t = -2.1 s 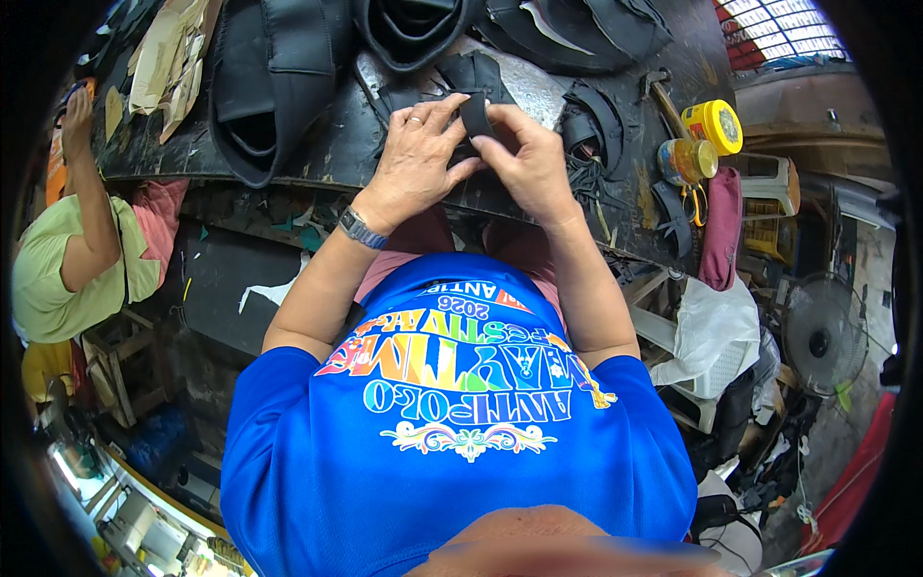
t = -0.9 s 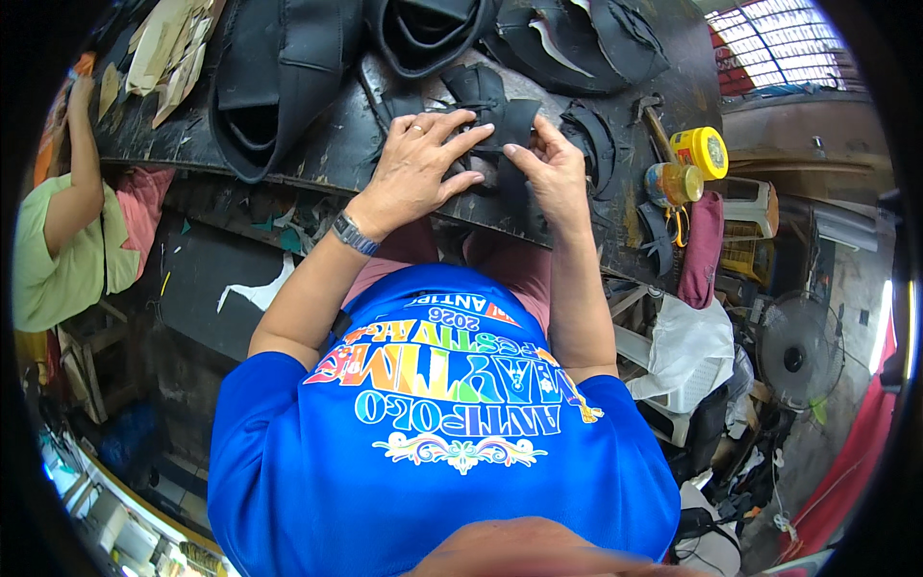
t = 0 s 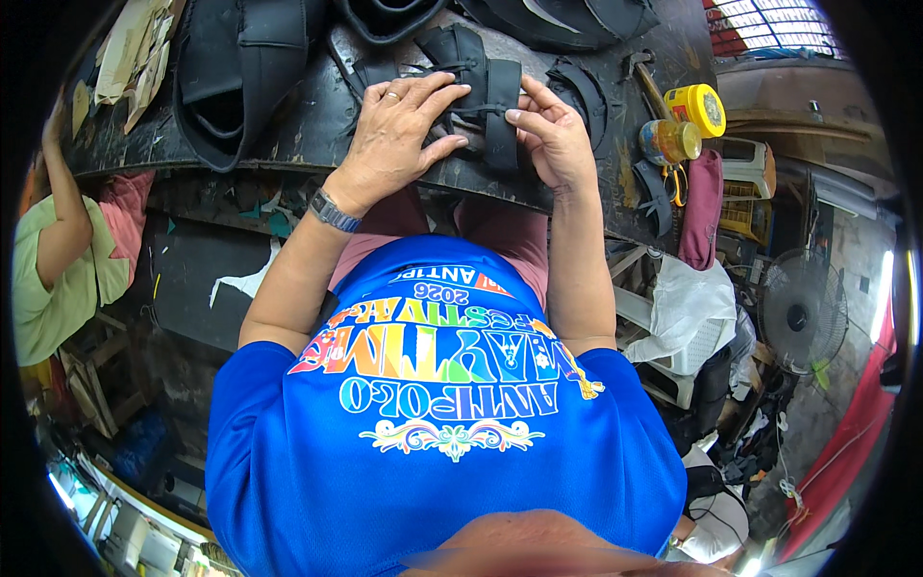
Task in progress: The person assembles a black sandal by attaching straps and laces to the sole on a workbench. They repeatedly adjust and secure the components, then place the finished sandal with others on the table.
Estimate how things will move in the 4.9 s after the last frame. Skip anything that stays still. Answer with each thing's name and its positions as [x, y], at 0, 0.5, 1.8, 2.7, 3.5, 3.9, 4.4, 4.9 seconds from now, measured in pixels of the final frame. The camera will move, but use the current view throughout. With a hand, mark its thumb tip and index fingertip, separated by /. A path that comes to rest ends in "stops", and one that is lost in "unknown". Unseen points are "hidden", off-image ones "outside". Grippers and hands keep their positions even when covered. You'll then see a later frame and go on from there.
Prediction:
black leather strap with knotted lace: [500, 113] [473, 79] [482, 84] hidden hidden hidden hidden hidden
black leather strap with knotted lace: hidden hidden [598, 102] [470, 76] [478, 75] [470, 75] [479, 74] [479, 74]
black leather strap with knotted lace: hidden hidden hidden hidden hidden hidden [565, 85] [584, 104]
left hand: [459, 137]/[465, 87] [457, 139]/[451, 86] [458, 139]/[461, 65] [459, 139]/[455, 87] [457, 142]/[459, 68] [457, 142]/[460, 74] stops
right hand: [506, 112]/[507, 73] [477, 79]/[481, 44] [611, 100]/[606, 76] [481, 89]/[479, 63] [484, 88]/[489, 58] [468, 97]/[475, 55] [546, 103]/[566, 71] [589, 109]/[600, 104]

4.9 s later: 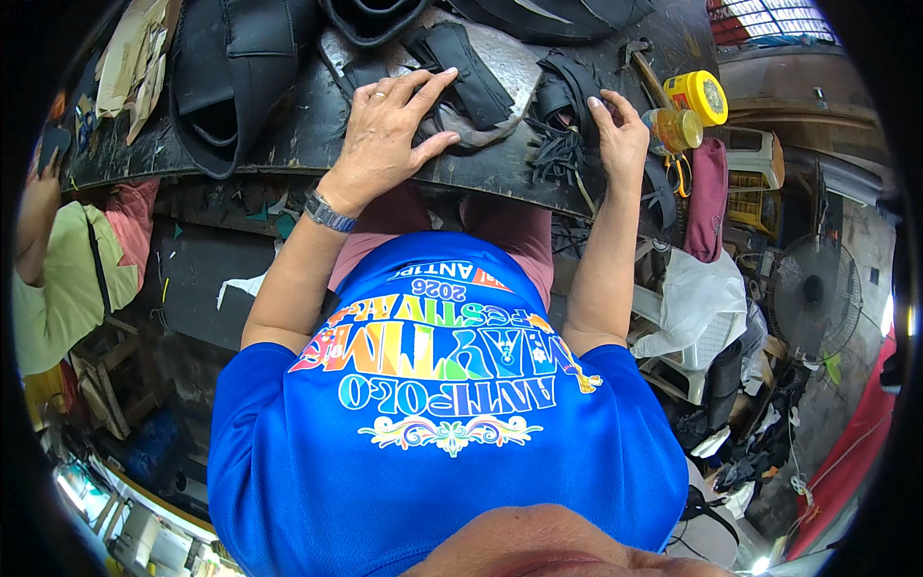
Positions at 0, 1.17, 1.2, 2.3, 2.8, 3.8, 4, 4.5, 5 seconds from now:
black leather strap with knotted lace: [583, 95] [474, 81] [474, 80] [381, 111] [415, 144] hidden hidden hidden hidden
black leather strap with knotted lace: hidden hidden hidden hidden hidden [648, 102] [566, 99] [476, 77] [472, 78]
left hand: [452, 135]/[456, 72] [415, 114]/[395, 55] [407, 114]/[389, 60] [393, 99]/[405, 77] [444, 100]/[456, 59] [447, 114]/[464, 69] stops
right hand: [587, 101]/[599, 95] [479, 98]/[488, 68] [479, 98]/[489, 66] [389, 128]/[388, 107] [457, 91]/[457, 75] [641, 119]/[644, 104] [560, 106]/[561, 87] [476, 61]/[476, 42] [493, 75]/[488, 47]

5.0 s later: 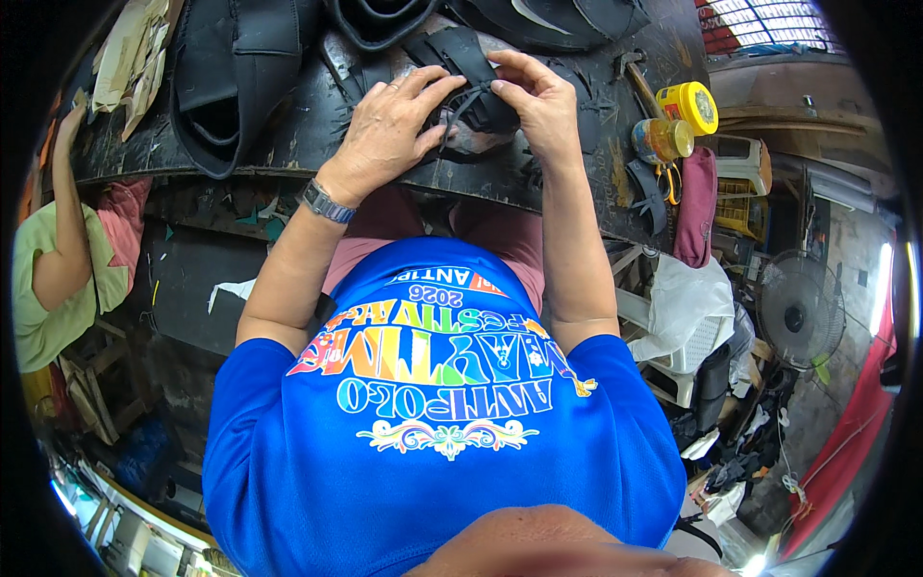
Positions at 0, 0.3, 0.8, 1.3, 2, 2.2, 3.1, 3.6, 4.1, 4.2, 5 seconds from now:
black leather strap with knotted lace: [480, 87] [460, 81] [373, 113] [373, 93] [373, 93] [373, 93] [373, 93] hidden hidden hidden hidden
black leather strap with knotted lace: hidden hidden hidden hidden [584, 119] [591, 126] [455, 89] [377, 117] [385, 112] [384, 112] [464, 72]
left hand: [440, 122]/[460, 75] [404, 98]/[420, 37] [306, 79]/[307, 44] [429, 90]/[437, 66] [450, 124]/[463, 83] [450, 125]/[465, 81] [410, 171]/[413, 156] [364, 156]/[363, 148] [375, 148]/[379, 123] [369, 148]/[374, 127] [437, 74]/[441, 56]
right hand: [493, 83]/[489, 55] [479, 82]/[479, 55] [389, 108]/[387, 91] [457, 104]/[464, 81] [575, 114]/[590, 105] [577, 112]/[595, 105] [455, 124]/[463, 83] [386, 116]/[391, 118] [398, 108]/[402, 83] [397, 110]/[400, 84] [452, 85]/[475, 44]

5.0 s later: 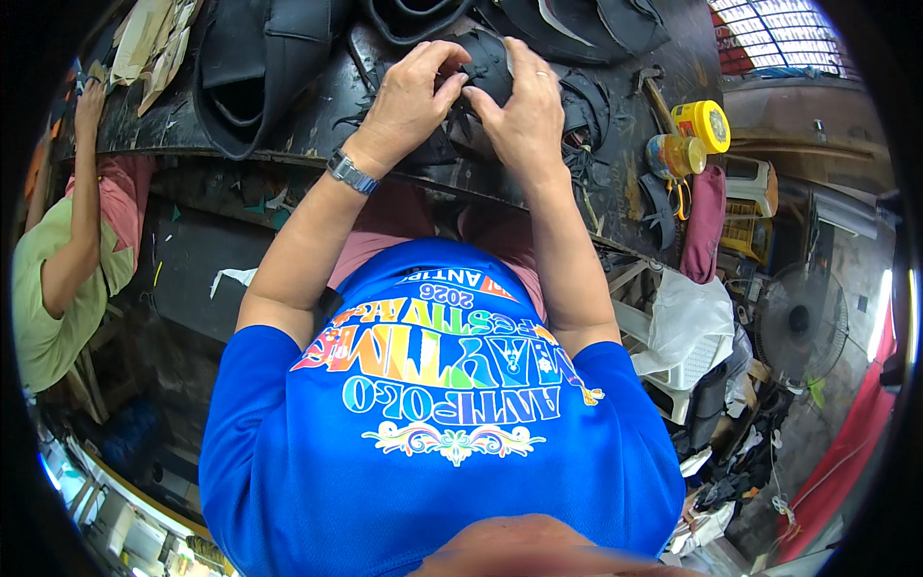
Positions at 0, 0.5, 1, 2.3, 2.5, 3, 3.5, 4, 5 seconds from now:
black leather strap with knotted lace: [487, 75] [490, 81] [483, 75] [517, 91] stops
black leather strap with knotted lace: hidden hidden hidden [567, 112] [515, 116] [513, 120] [516, 121] [478, 88] [404, 101]
left hand: [461, 74]/[466, 57] [472, 99]/[467, 89] [467, 96]/[467, 76] [482, 123]/[504, 76] [482, 123]/[497, 77] [477, 113]/[497, 76] [479, 117]/[501, 76] [464, 118]/[477, 97] [361, 47]/[383, 34]
right hand: [475, 87]/[501, 48] [496, 95]/[502, 58] [490, 90]/[493, 52] [577, 104]/[573, 89] [533, 115]/[531, 91] [518, 123]/[529, 90] [528, 121]/[534, 96] [499, 77]/[496, 42] [408, 102]/[403, 70]

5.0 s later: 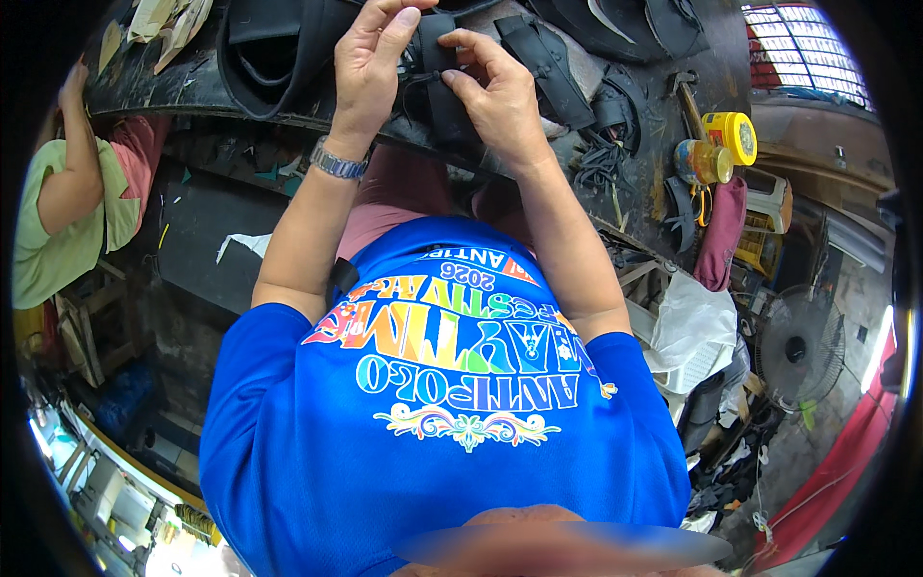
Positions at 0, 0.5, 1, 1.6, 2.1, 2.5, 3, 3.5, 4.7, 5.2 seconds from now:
black leather strap with knotted lace: [441, 75] [437, 40] [437, 40] [437, 40] [437, 40] [437, 40] [437, 40] hidden hidden hidden
black leather strap with knotted lace: hidden hidden hidden [627, 111] [648, 119] [626, 120] [531, 59] [445, 88] [440, 39] [440, 39]
black leather strap with knotted lace: hidden hidden hidden hidden hidden hidden hidden hidden [631, 106] [600, 86]
left hand: [404, 15]/[427, 5] [482, 46]/[497, 37] [514, 99]/[531, 67] [511, 112]/[541, 73] [511, 112]/[540, 73] [517, 114]/[541, 74] [467, 14]/[502, 7] [465, 14]/outside [519, 118]/[554, 76] [513, 118]/[551, 76]
right hand: [444, 76]/[442, 44] [506, 85]/[525, 46] [526, 84]/[555, 53] [626, 111]/[636, 100] [658, 112]/[664, 104] [654, 107]/[639, 91] [546, 64]/[553, 27] [442, 80]/[447, 45] [647, 107]/[647, 92] [602, 84]/[600, 56]

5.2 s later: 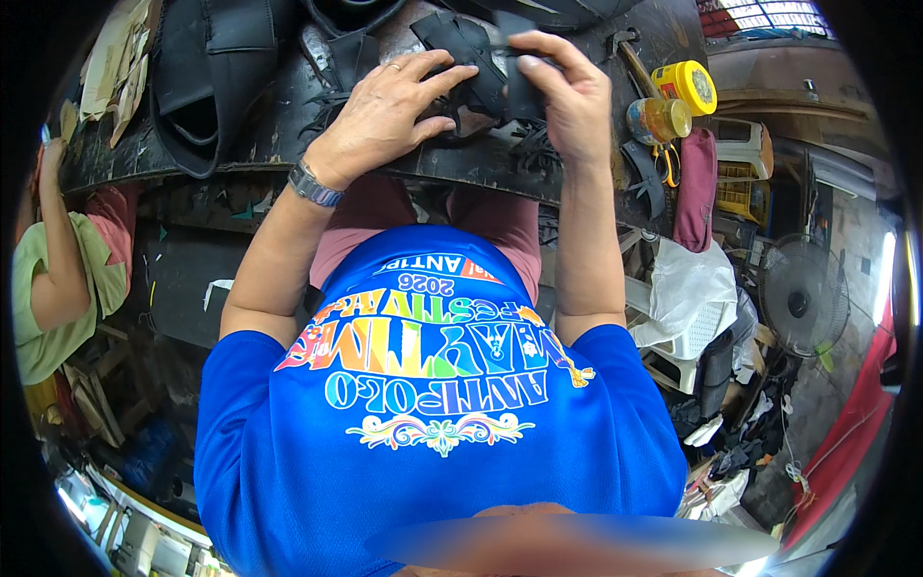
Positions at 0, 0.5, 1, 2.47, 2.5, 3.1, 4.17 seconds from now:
black leather strap with knotted lace: [521, 65] [471, 62] [481, 69] stops
black leather strap with knotted lace: hidden hidden [574, 90] [531, 81] [537, 79] [496, 64] [392, 109]
left hand: [445, 118]/[472, 67] [449, 112]/[466, 56] [446, 118]/[471, 61] [445, 120]/[468, 64] [445, 120]/[468, 64] [448, 117]/[463, 61] [410, 99]/[422, 73]
right hand: [522, 62]/[514, 34] [475, 66]/[478, 43] [574, 80]/[583, 72] [537, 84]/[546, 48] [540, 81]/[551, 43] [508, 67]/[519, 28] [383, 100]/[381, 85]

